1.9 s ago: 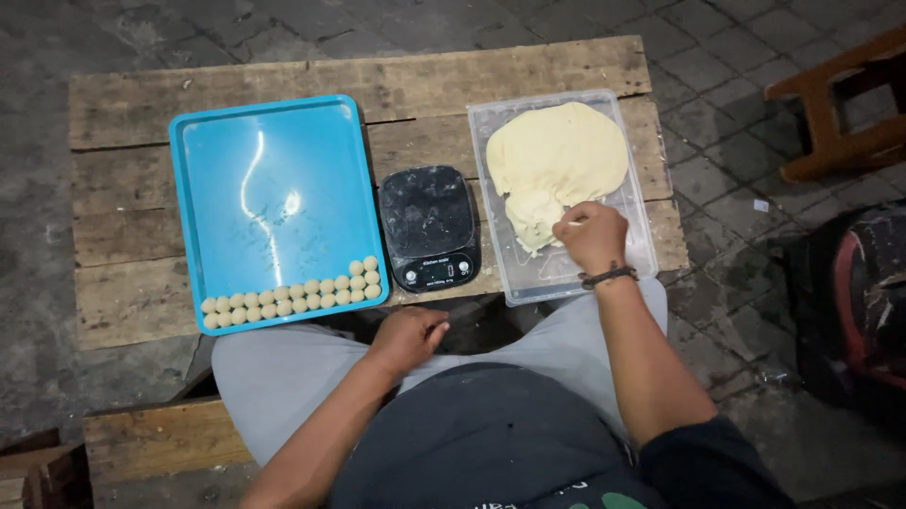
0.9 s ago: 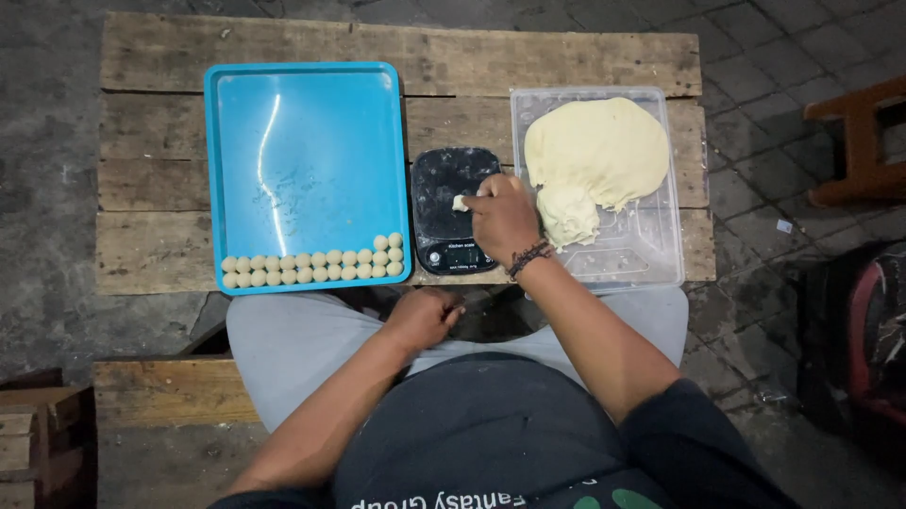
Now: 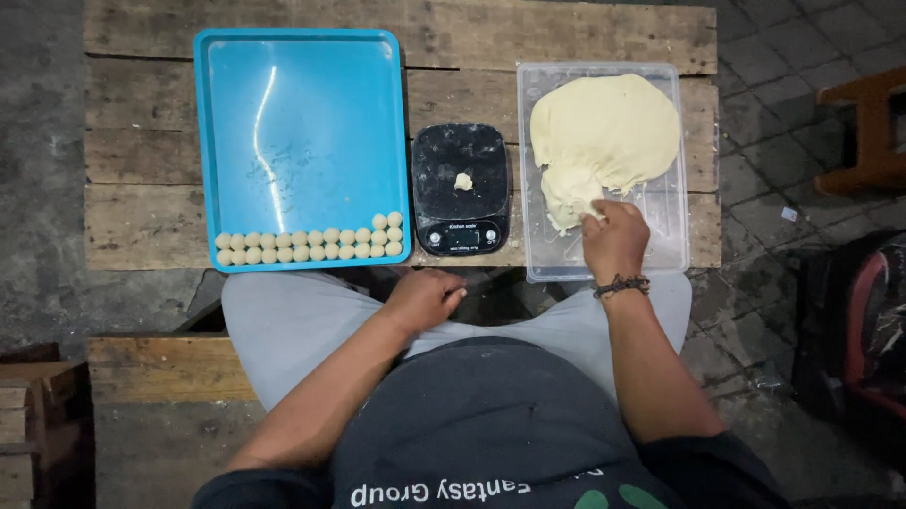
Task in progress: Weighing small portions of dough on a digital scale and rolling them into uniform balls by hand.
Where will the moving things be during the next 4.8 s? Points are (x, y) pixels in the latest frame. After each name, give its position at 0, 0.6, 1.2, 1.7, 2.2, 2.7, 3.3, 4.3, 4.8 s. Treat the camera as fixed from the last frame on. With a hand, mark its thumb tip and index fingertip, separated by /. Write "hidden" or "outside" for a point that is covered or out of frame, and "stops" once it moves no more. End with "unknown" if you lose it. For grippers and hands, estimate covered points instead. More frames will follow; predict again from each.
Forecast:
left hand: (463, 295)/(465, 289) (464, 295)/(467, 289) (465, 293)/(458, 292) (459, 295)/(453, 292) (459, 295)/(454, 293) (460, 295)/(457, 292) (462, 293)/(448, 296) (458, 295)/(449, 294) (425, 234)/(426, 225)
right hand: (586, 222)/(593, 209) (587, 224)/(594, 216) (538, 203)/(532, 200) (469, 178)/(464, 171) (468, 188)/(461, 180) (507, 198)/(513, 184) (552, 214)/(556, 204) (464, 192)/(457, 176) (459, 203)/(463, 188)

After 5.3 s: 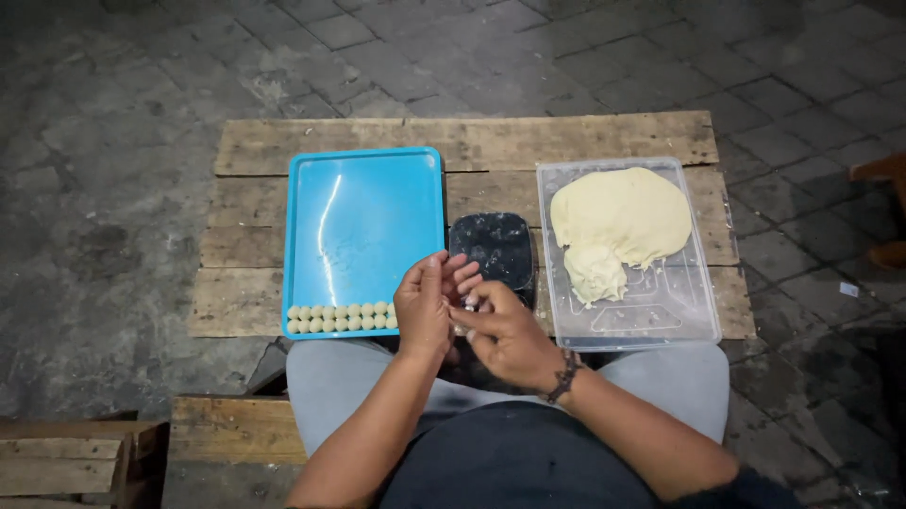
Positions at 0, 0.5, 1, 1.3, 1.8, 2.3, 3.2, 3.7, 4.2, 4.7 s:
left hand: (432, 260)/(445, 256) (550, 367)/(547, 282) (548, 373)/(542, 274) (563, 388)/(563, 284) (547, 354)/(523, 255) (572, 393)/(568, 281) (598, 396)/(583, 287) (558, 350)/(535, 250) (579, 359)/(557, 259) (594, 381)/(576, 279)
right hand: (468, 332)/(449, 314) (596, 270)/(515, 235) (565, 273)/(487, 247) (561, 275)/(483, 254) (563, 277)/(496, 251) (596, 255)/(511, 220) (561, 254)/(500, 232) (578, 262)/(497, 249) (585, 251)/(501, 230) (586, 254)/(505, 228)

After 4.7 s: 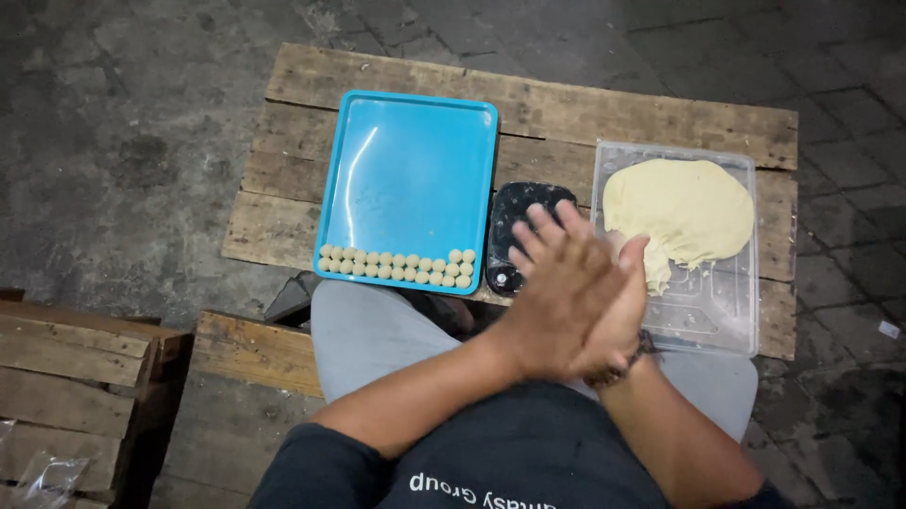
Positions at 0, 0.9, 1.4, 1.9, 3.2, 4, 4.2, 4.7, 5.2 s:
small dough portion: hidden hidden hidden (546, 275) hidden (442, 254) stops
left hand: (632, 372)/(636, 265) (595, 314)/(587, 213) (599, 317)/(596, 222) (543, 285)/(549, 264) (444, 260)/(440, 247) (517, 308)/(518, 292) (517, 314)/(520, 298) (523, 319)/(527, 306) (521, 322)/(525, 309)
right hand: (648, 241)/(564, 200) (628, 233)/(556, 199) (568, 237)/(509, 226) (579, 242)/(524, 233) (697, 285)/(695, 282) (640, 282)/(647, 276) (646, 289)/(646, 281) (644, 277)/(660, 278) (661, 299)/(664, 286)

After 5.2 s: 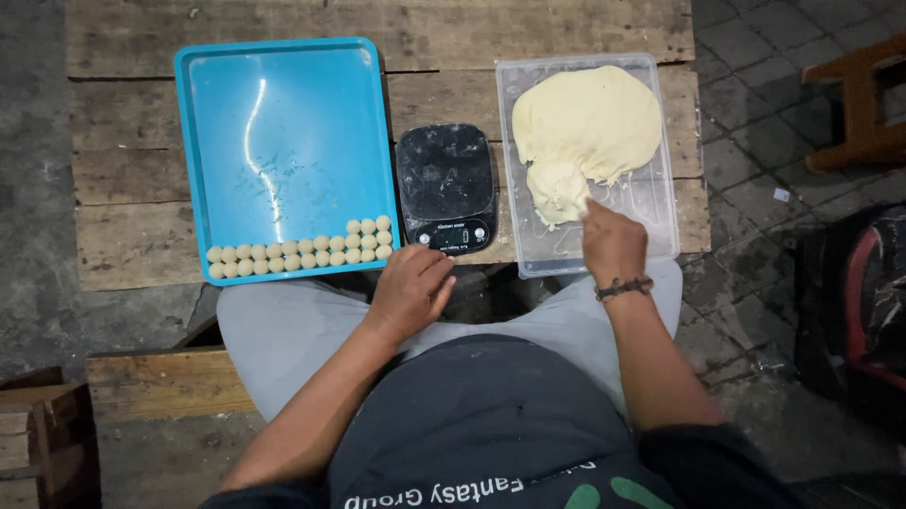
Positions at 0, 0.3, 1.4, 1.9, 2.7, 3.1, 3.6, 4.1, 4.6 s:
small dough portion: (582, 202) (581, 198) (579, 179) (452, 180) stops
left hand: (453, 278)/(454, 263) (458, 280)/(458, 266) (455, 278)/(454, 264) (458, 308)/(457, 293) (462, 308)/(457, 299) (465, 305)/(465, 294) (463, 304)/(465, 291) (457, 309)/(446, 302) (446, 217)/(451, 192)
right hand: (586, 219)/(587, 206) (594, 202)/(593, 204) (576, 182)/(580, 164) (456, 180)/(454, 166) (519, 170)/(525, 157) (586, 196)/(584, 184) (528, 204)/(538, 181) (463, 196)/(462, 184) (455, 196)/(458, 186)

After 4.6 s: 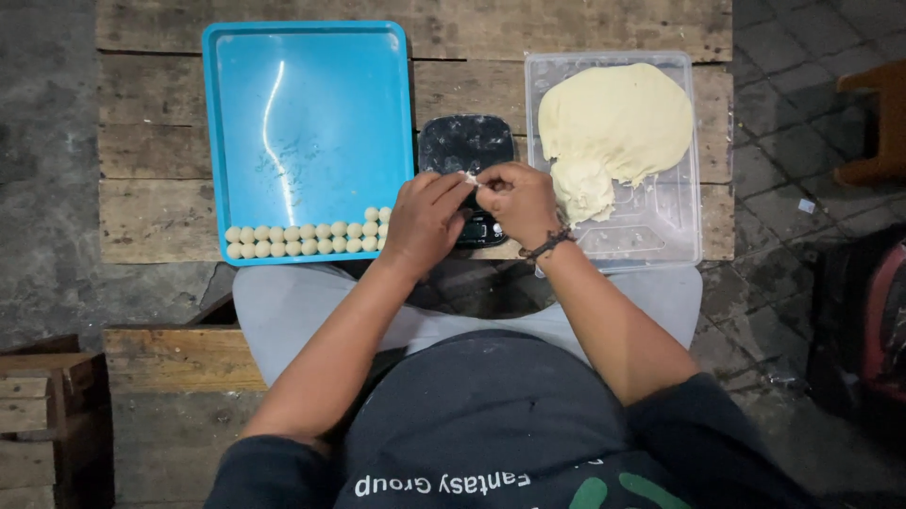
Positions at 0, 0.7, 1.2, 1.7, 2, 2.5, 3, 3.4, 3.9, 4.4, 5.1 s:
small dough portion: (471, 180) (494, 241) (472, 184) (472, 184) (468, 184) (468, 184) (468, 184) (463, 193) hidden hidden hidden
left hand: (465, 211)/(473, 186) (499, 249)/(488, 241) (469, 186)/(461, 185) (461, 193)/(465, 181) (450, 177)/(446, 154) (461, 272)/(465, 258) (464, 274)/(466, 261) (449, 250)/(451, 238) (428, 164)/(438, 155) (575, 287)/(584, 207) (598, 357)/(608, 229)
right hand: (476, 189)/(480, 179) (495, 247)/(496, 235) (590, 196)/(593, 193) (606, 210)/(597, 193) (607, 205)/(616, 199) (600, 201)/(596, 191) (494, 194)/(497, 196) (451, 203)/(465, 189) (440, 249)/(425, 229) (632, 195)/(547, 140) (616, 220)/(529, 153)

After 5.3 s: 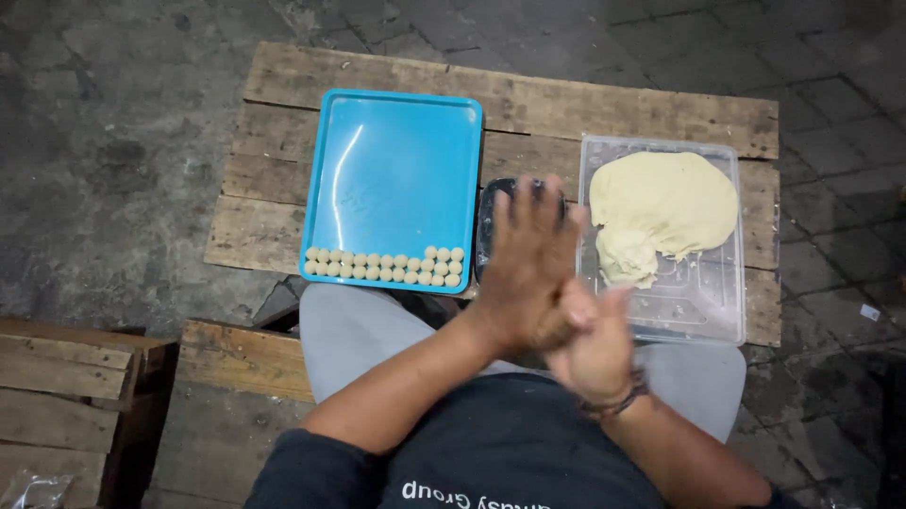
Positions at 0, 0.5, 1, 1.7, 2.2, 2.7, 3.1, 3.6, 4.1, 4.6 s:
left hand: (586, 323)/(584, 211) (623, 379)/(639, 259) (616, 356)/(608, 243) (628, 391)/(646, 279) (601, 332)/(595, 218) (625, 371)/(627, 258) (601, 327)/(600, 221) (629, 372)/(636, 266) (587, 309)/(579, 208) (553, 294)/(553, 269)
right hand: (660, 261)/(574, 206) (614, 257)/(539, 220) (633, 241)/(580, 200) (608, 230)/(555, 207) (617, 238)/(527, 213) (628, 234)/(542, 199) (621, 237)/(539, 204) (623, 239)/(548, 205) (552, 258)/(507, 235) (570, 240)/(515, 230)

